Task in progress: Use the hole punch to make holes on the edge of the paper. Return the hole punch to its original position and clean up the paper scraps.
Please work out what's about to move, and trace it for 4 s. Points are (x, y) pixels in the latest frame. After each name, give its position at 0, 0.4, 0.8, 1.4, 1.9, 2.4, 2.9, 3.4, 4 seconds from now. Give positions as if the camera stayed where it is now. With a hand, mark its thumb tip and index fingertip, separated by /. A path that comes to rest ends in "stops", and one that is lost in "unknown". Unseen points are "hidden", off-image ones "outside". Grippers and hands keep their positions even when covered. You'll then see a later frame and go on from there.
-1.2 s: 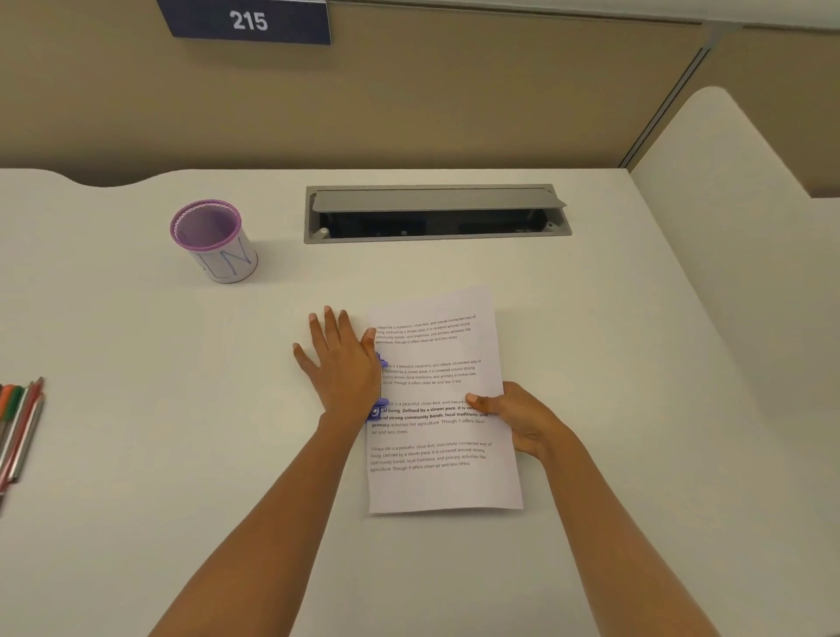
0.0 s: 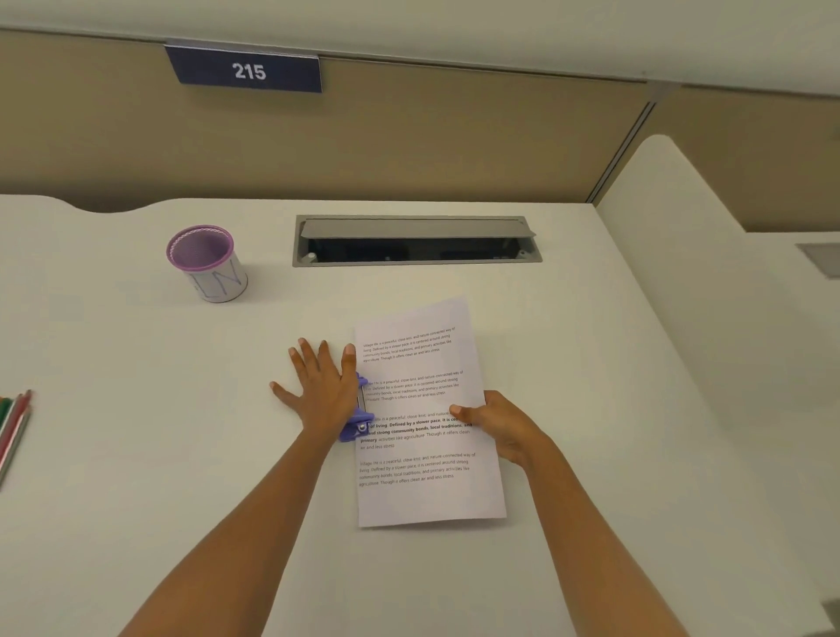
printed sheet of paper: (423, 414) (432, 413) (478, 404) (540, 382) (586, 351) (594, 338) (598, 339) (592, 334) (592, 334)
purple hole punch: (357, 408) (351, 405) (357, 398) (357, 398) (357, 398) (357, 398) (357, 398) (357, 398) (349, 389)
left hand: (347, 351)/(323, 343) (347, 403)/(319, 397) (373, 374)/(361, 354) (483, 356)/(492, 356) (533, 328)/(539, 330) (544, 312)/(544, 313) (546, 311)/(538, 311) (418, 333)/(409, 325) (348, 405)/(348, 401)
right hand: (447, 411)/(444, 401) (460, 412)/(454, 400) (506, 407)/(498, 396) (591, 382)/(582, 373) (641, 347)/(636, 337) (640, 333)/(639, 332) (645, 338)/(656, 342) (562, 322)/(560, 310) (368, 386)/(357, 376)

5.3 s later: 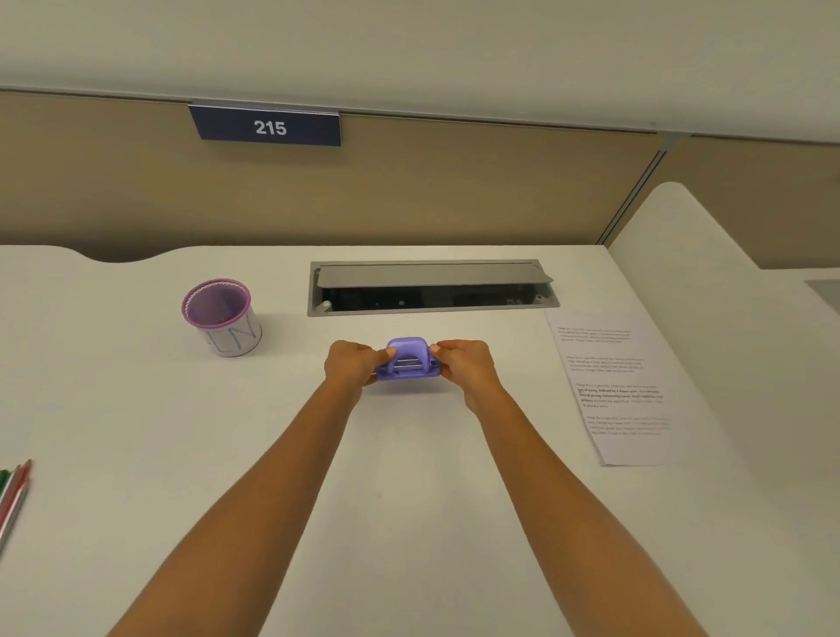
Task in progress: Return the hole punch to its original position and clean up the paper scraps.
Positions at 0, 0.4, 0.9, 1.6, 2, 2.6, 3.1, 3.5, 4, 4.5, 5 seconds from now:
purple hole punch: (408, 359) (424, 330) (428, 323) stops
left hand: (393, 344)/(374, 356) (412, 314)/(394, 318) (415, 310)/(397, 312) (374, 482)/(368, 471) (377, 495)/(372, 482) (358, 517)/(369, 507) (322, 469)/(328, 465) (206, 334)/(210, 334) (193, 286)/(193, 285) (198, 293)/(200, 290) (192, 292)/(187, 288)
right hand: (435, 347)/(436, 351) (450, 318)/(451, 324) (457, 311)/(459, 313) (385, 436)/(379, 433) (382, 437)/(380, 434) (387, 438)/(380, 439) (369, 442)/(371, 442) (247, 336)/(248, 335) (226, 289)/(229, 285) (225, 296)/(229, 291) (218, 296)/(223, 290)

